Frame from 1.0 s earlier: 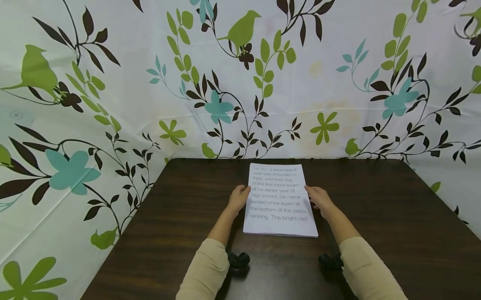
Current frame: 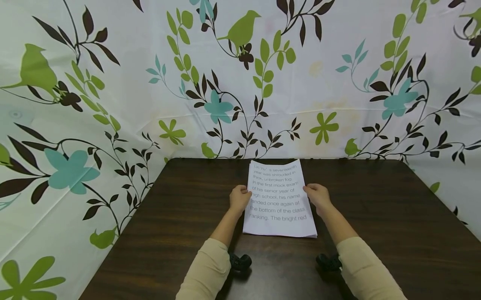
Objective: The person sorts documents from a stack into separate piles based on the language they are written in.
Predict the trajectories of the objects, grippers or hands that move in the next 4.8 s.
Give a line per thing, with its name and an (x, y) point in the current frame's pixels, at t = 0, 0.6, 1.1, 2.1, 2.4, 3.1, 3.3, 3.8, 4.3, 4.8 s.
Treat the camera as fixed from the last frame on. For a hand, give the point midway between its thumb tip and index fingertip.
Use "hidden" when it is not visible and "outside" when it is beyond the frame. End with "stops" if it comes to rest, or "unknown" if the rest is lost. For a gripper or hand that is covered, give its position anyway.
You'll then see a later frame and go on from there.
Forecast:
white sheet with English text: (277, 197) (277, 197) (277, 195) (271, 182) (258, 177) (232, 175) (224, 176) (207, 180) (205, 189) (206, 195)
left hand: (246, 191) (247, 198) (247, 198) (237, 188) (225, 184) (199, 179) (191, 180) (174, 182) (171, 191) (173, 197)
right hand: (306, 187) (305, 196) (307, 197) (302, 182) (290, 176) (262, 173) (254, 175) (236, 179) (231, 188) (232, 195)

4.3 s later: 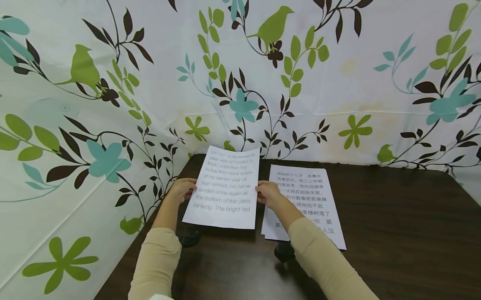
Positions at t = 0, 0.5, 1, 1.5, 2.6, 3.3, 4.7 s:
white sheet with English text: (226, 187) (227, 193) (227, 194) stops
left hand: (193, 186) (195, 193) (197, 193) (195, 186) (214, 169) (242, 170) (266, 184)
right hand: (252, 188) (253, 195) (253, 197) (255, 194) (296, 172) (336, 175) (342, 194)

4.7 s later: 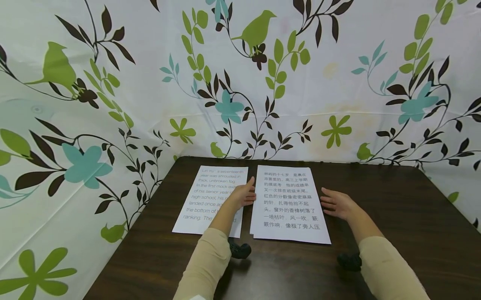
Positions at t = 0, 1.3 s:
left hand: (253, 185) (257, 197)
right hand: (326, 191) (317, 200)

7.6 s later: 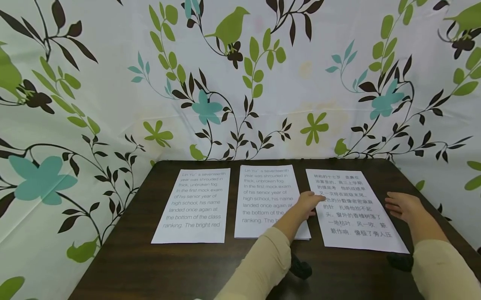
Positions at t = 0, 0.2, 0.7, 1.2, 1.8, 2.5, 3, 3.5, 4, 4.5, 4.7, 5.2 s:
white sheet with English text: (270, 199) (270, 199) (270, 199) (270, 199) (270, 199) (270, 199) (270, 199) (269, 198) (268, 199) (267, 199) (267, 197) (264, 189)
left hand: (321, 198) (319, 194) (297, 182) (274, 175) (250, 175) (240, 187) (241, 189) (237, 186) (237, 196) (236, 197) (235, 196) (230, 190)
right hand: (394, 197) (388, 190) (367, 175) (346, 171) (322, 172) (303, 187) (300, 191) (300, 187) (296, 192) (297, 197) (297, 197) (294, 190)

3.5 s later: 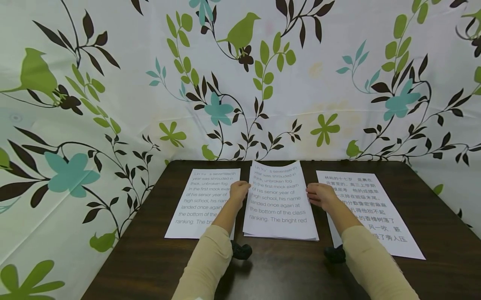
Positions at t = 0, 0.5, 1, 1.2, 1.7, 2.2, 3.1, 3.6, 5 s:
white sheet with English text: (278, 198) (277, 199) (276, 199) (276, 197) (273, 189) (262, 184) (238, 179) (223, 181) (203, 189)
left hand: (247, 185) (246, 195) (246, 196) (244, 195) (240, 189) (229, 184) (205, 180) (188, 182) (167, 187)
right hand: (309, 187) (305, 193) (306, 198) (306, 198) (304, 191) (293, 184) (267, 179) (252, 181) (228, 188)

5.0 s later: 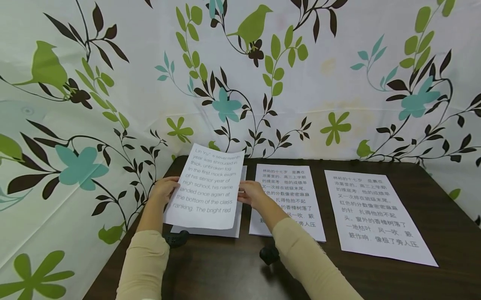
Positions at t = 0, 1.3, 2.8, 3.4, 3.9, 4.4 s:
white sheet with English text: (210, 186) (211, 197) stops
left hand: (174, 183) (179, 192) (183, 179) (203, 175) (221, 172) (234, 175)
right hand: (235, 186) (237, 197) (253, 188) (273, 180) (284, 177) (300, 178)

